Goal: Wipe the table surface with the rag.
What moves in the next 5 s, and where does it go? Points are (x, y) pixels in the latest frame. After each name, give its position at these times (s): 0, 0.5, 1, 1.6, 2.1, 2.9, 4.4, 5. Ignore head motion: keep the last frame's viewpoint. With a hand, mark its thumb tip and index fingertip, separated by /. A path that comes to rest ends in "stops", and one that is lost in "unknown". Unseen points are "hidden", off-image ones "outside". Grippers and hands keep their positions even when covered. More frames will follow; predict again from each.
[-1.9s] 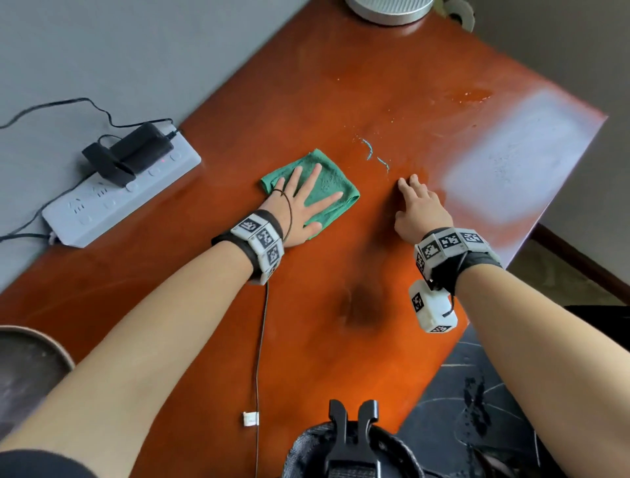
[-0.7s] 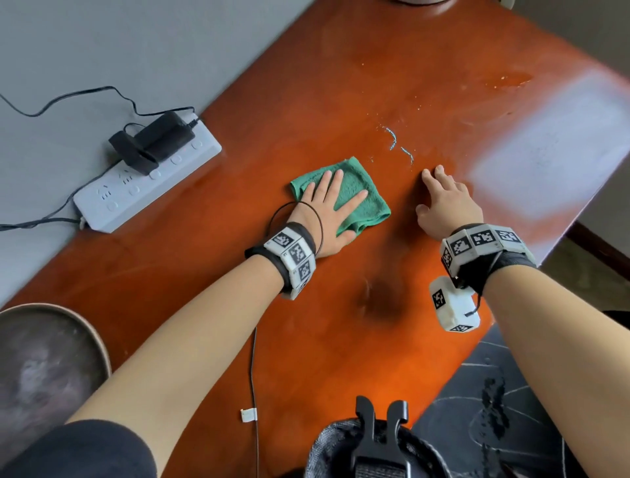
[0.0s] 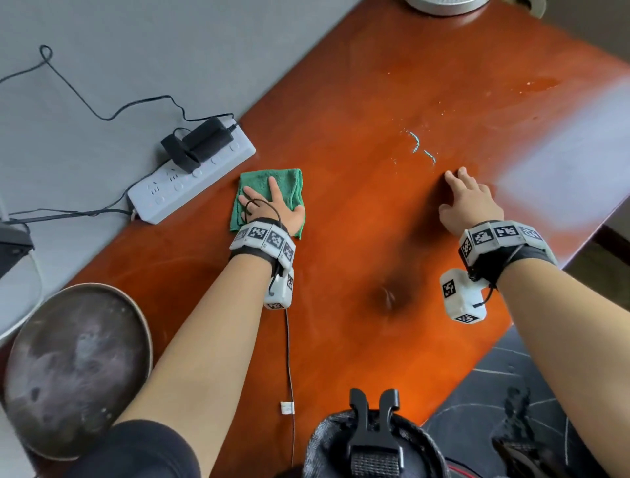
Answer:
green rag: (269, 200) (296, 170) (304, 130) (319, 83) (380, 40) (346, 58) (405, 184) (402, 178)
left hand: (298, 205)/(269, 177) (325, 181)/(300, 150) (332, 136)/(308, 111) (340, 95)/(326, 65) (394, 62)/(393, 31) (350, 68)/(358, 45) (408, 166)/(419, 155) (405, 132)/(404, 131)
right hand: (447, 204)/(450, 169) (455, 171)/(464, 154) (451, 128)/(466, 104) (468, 127)/(493, 101) (467, 126)/(490, 106) (466, 127)/(492, 104) (480, 195)/(484, 189) (444, 173)/(449, 176)

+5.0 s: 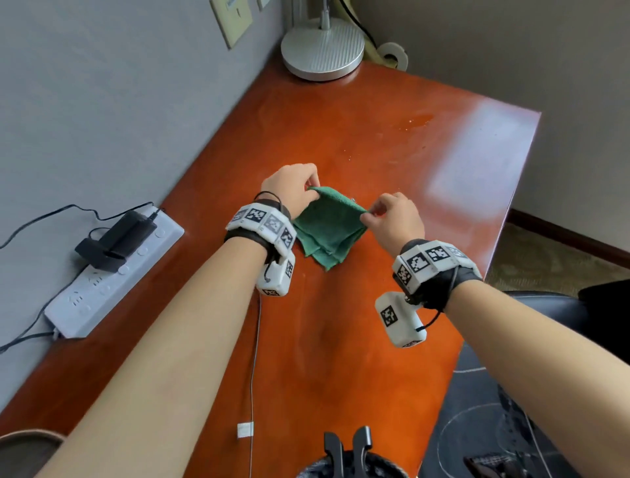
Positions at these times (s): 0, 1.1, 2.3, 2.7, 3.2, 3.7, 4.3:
green rag: (329, 226) (302, 309) (301, 333) (307, 332) (326, 279) (336, 244) (327, 250)
left hand: (319, 185)/(317, 185) (266, 296)/(265, 294) (269, 302)/(267, 301) (306, 336)/(308, 309) (339, 298)/(343, 263) (341, 259)/(348, 229) (326, 271)/(344, 240)
right hand: (363, 213)/(368, 214) (336, 306)/(345, 302) (329, 285)/(327, 282) (403, 259)/(403, 247) (439, 251)/(449, 225) (445, 243)/(448, 224) (464, 220)/(466, 199)

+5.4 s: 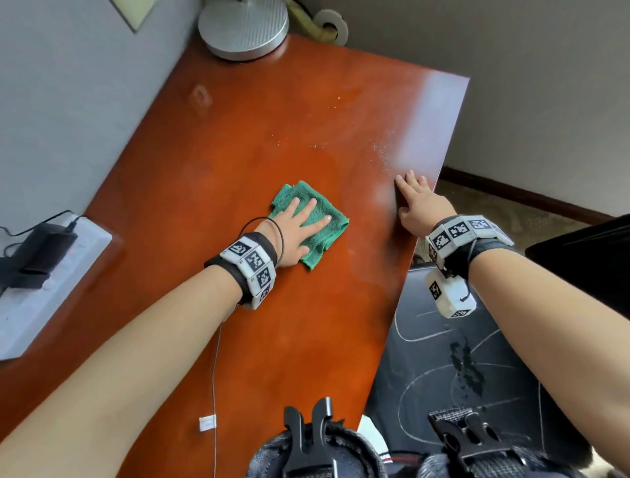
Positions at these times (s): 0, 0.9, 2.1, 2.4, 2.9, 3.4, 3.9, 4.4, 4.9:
green rag: (309, 222) (252, 253) (331, 156) (289, 143) (203, 186) (319, 243) (226, 232) (238, 292) (343, 287)
left hand: (308, 245)/(328, 214) (258, 272)/(269, 237) (328, 175)/(347, 147) (294, 166)/(305, 132) (216, 206)/(219, 172) (315, 273)/(335, 238) (237, 256)/(244, 217) (230, 322)/(259, 288) (338, 323)/(364, 287)

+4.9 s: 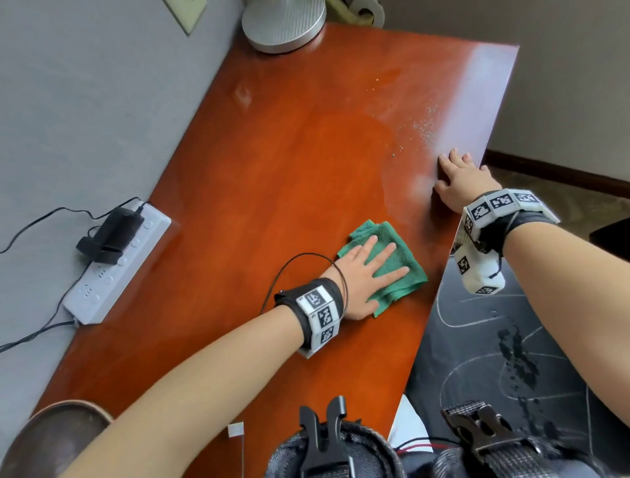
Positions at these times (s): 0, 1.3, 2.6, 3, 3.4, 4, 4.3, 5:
green rag: (384, 265) (381, 286) (417, 240) (423, 236) (408, 289) (351, 188) (377, 167) (376, 305)
left hand: (379, 300)/(405, 265) (360, 331)/(384, 298) (426, 268)/(442, 232) (429, 260)/(450, 231) (408, 315)/(431, 286) (370, 196)/(370, 174) (392, 179)/(399, 157) (381, 339)/(406, 306)
right hand: (437, 181)/(441, 152) (439, 186)/(443, 153) (446, 178)/(442, 155) (452, 179)/(442, 153) (457, 182)/(442, 154) (471, 188)/(445, 154) stops

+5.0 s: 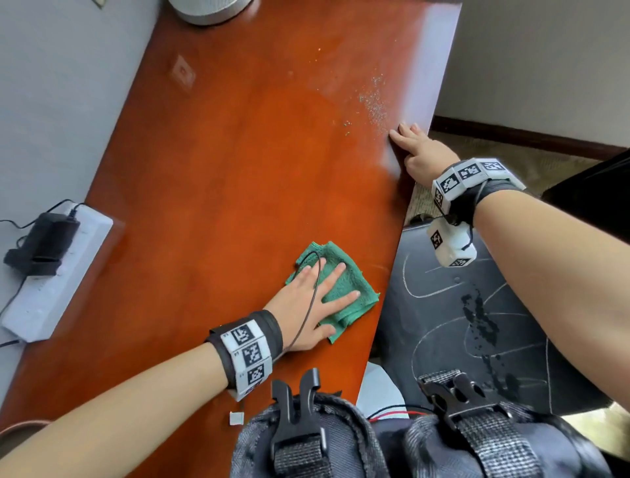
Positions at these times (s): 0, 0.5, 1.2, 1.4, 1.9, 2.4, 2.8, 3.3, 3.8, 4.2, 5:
green rag: (333, 288) (370, 266) (304, 231) (307, 246) (330, 170) (349, 133) (345, 129) (346, 125) (324, 137) (311, 236) (364, 162)
left hand: (340, 322)/(363, 286) (375, 293)/(394, 257) (315, 252)/(324, 217) (317, 269)/(328, 233) (343, 194)/(351, 159) (352, 133)/(360, 112) (237, 181)/(209, 161) (262, 196)/(220, 185) (266, 197)/(226, 185) (259, 203)/(226, 185) (262, 204)/(227, 184)
right hand: (418, 161)/(392, 128) (418, 161)/(392, 128) (420, 163)/(393, 127) (416, 162)/(392, 128) (407, 158)/(393, 127) (403, 150)/(380, 136) (344, 153)/(340, 117) (350, 144)/(338, 113) (356, 138)/(339, 132) (315, 250)/(292, 232) (354, 184)/(331, 165)

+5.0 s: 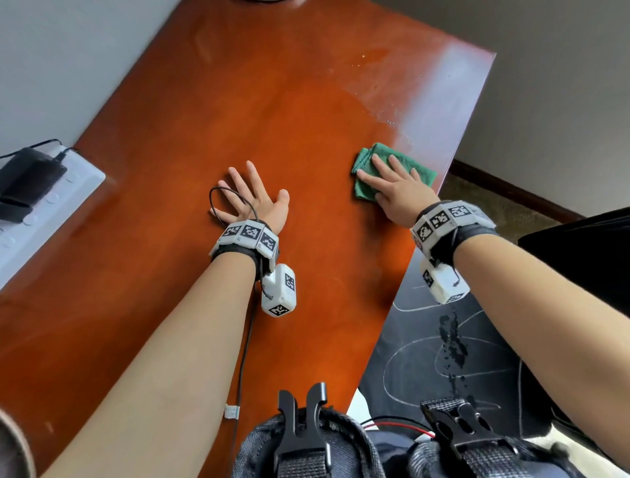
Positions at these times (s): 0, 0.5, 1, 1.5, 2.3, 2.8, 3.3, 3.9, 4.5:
green rag: (392, 173) (382, 212) (417, 166) (413, 196) (423, 163) (438, 128) (438, 126) (428, 98) (412, 145)
left hand: (281, 193)/(248, 164) (282, 194)/(249, 164) (283, 193)/(250, 164) (284, 191)/(253, 164) (320, 161)/(293, 128) (333, 148)/(297, 124) stops
right hand: (378, 192)/(357, 169) (381, 228)/(369, 194) (401, 184)/(404, 154) (395, 218)/(404, 183) (404, 182)/(416, 151) (418, 146)/(431, 118) (418, 143)/(434, 114) (407, 116)/(422, 88) (395, 167)/(403, 137)

